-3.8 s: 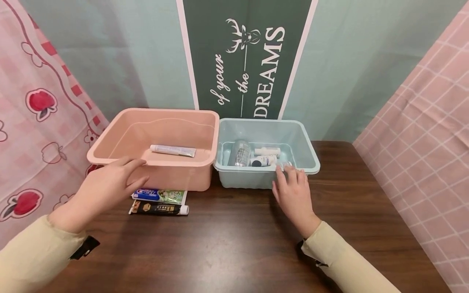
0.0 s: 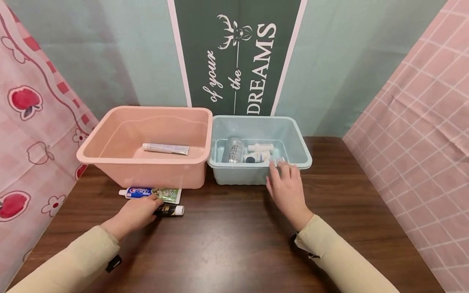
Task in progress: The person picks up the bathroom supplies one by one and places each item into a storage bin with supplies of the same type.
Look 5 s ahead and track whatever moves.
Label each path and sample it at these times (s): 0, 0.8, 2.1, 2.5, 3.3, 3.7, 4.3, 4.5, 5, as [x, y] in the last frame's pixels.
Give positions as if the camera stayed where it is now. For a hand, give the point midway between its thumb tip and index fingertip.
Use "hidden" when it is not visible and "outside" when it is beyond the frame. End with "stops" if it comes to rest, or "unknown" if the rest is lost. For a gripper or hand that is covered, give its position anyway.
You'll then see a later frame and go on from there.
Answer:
black toothpaste tube with white cap: [160, 210] [154, 199] [149, 189] [149, 188] [150, 183] [147, 180] [145, 179] [144, 175] [141, 168]
left hand: [159, 215] [154, 203] [150, 192] [148, 190] [149, 187] [147, 184] [148, 182] [148, 177] [141, 171]

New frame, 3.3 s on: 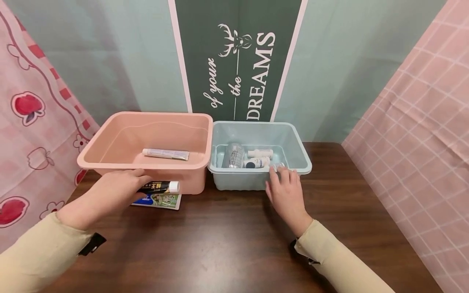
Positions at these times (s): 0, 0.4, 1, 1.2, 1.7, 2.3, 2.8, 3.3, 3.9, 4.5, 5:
black toothpaste tube with white cap: [152, 187] [148, 184] [146, 182] [146, 179] [143, 172] [142, 171] [143, 170] [146, 169] [145, 165] [150, 158] [157, 150]
left hand: [150, 192] [147, 189] [149, 187] [149, 182] [142, 176] [140, 175] [142, 174] [144, 173] [143, 169] [147, 161] [153, 154]

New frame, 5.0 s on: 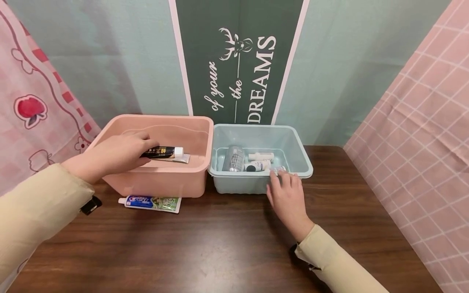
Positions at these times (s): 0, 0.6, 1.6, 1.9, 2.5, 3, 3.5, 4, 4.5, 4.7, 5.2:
black toothpaste tube with white cap: [157, 152] [159, 147] [163, 147] [164, 146] [167, 139] [171, 131] [175, 127] [179, 129] stops
left hand: [154, 157] [158, 151] [162, 152] [164, 151] [166, 145] [171, 135] [175, 130] [180, 132] stops

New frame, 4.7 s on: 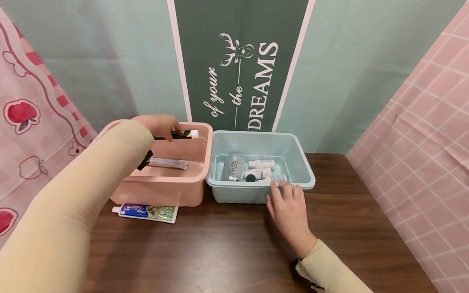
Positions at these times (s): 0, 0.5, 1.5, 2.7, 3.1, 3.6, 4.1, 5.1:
black toothpaste tube with white cap: [177, 134] [178, 134] [179, 171] stops
left hand: [178, 138] [176, 138] [168, 130] [161, 148] [164, 152] [165, 154] [160, 157] [151, 166]

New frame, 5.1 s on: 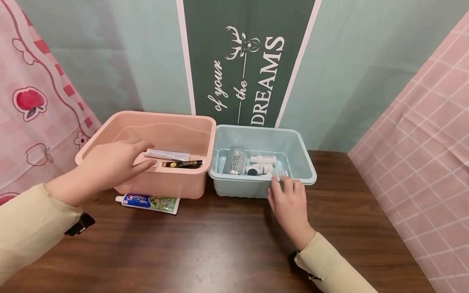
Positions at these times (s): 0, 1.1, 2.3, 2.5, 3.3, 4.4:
left hand: [156, 157] [153, 182] [154, 204] [151, 208] [148, 210] [147, 213]

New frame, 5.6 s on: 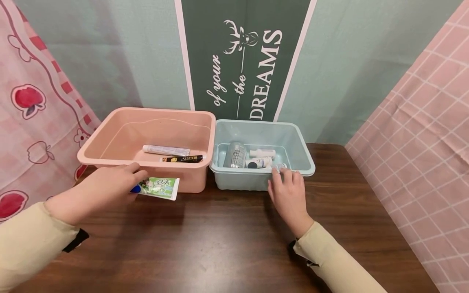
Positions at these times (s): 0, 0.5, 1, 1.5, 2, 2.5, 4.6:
blue and green Crest toothpaste tube: [147, 186] [146, 173] [153, 159] [157, 141] [164, 134] [169, 131] [170, 142]
left hand: [143, 188] [139, 176] [145, 163] [151, 146] [158, 139] [158, 136] unknown

